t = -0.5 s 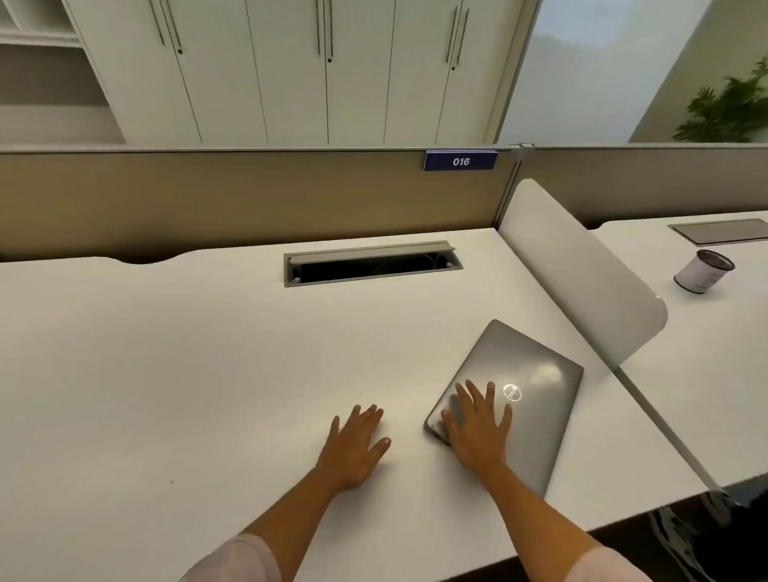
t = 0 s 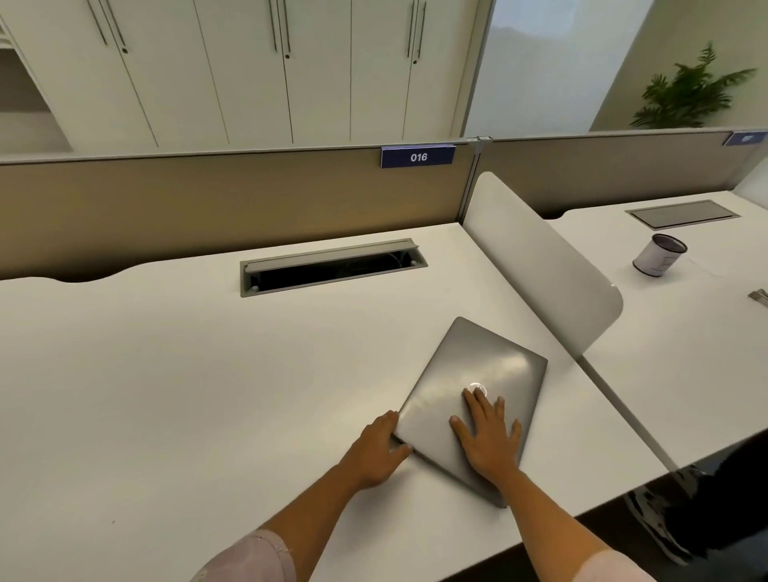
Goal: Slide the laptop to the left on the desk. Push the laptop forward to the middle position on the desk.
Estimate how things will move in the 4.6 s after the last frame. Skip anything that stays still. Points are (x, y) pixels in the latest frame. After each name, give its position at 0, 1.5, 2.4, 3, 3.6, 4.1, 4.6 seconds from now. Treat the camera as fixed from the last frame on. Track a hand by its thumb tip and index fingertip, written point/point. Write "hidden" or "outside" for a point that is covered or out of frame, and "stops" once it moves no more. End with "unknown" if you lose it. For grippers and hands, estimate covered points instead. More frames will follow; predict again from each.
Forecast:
silver Dell laptop: (474, 400) (476, 403) (463, 405) (460, 410) (417, 409) (323, 394) (279, 413)
left hand: (410, 445)/(402, 426) (463, 447)/(416, 449) (435, 434)/(398, 448) (434, 404)/(414, 434) (360, 395)/(335, 426) (239, 378)/(224, 415) (197, 397)/(168, 445)
right hand: (455, 416)/(468, 389) (508, 374)/(536, 351) (500, 384)/(536, 374) (494, 396)/(523, 380) (456, 407)/(486, 391) (366, 397)/(408, 379) (322, 410)/(375, 395)

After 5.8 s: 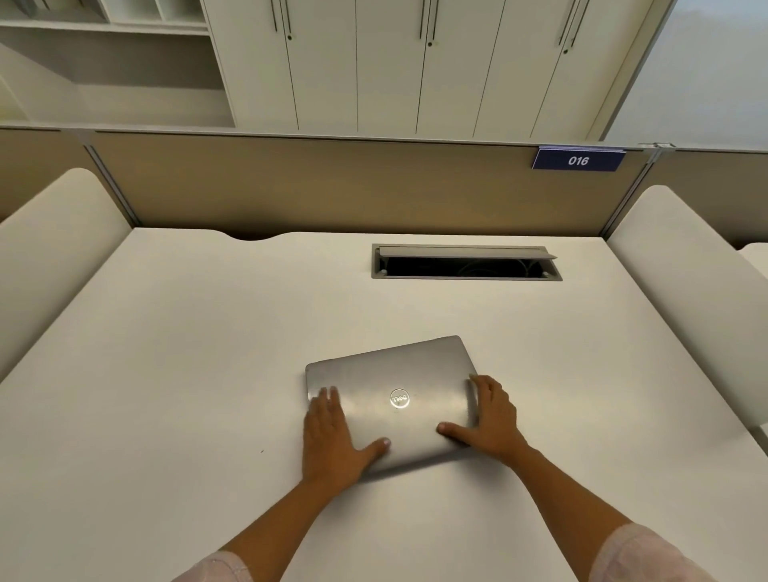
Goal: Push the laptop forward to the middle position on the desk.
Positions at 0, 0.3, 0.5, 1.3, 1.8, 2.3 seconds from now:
silver Dell laptop: (397, 404) (397, 405) (398, 404) (391, 375) (391, 367) (390, 368)
left hand: (388, 437)/(329, 387) (395, 473)/(375, 411) (391, 478)/(372, 429) (360, 451)/(356, 403) (364, 419)/(363, 372) (364, 417)/(361, 371)
right hand: (438, 424)/(472, 377) (442, 457)/(454, 385) (442, 455)/(445, 395) (420, 425)/(429, 380) (417, 416)/(431, 371) (417, 417)/(429, 371)

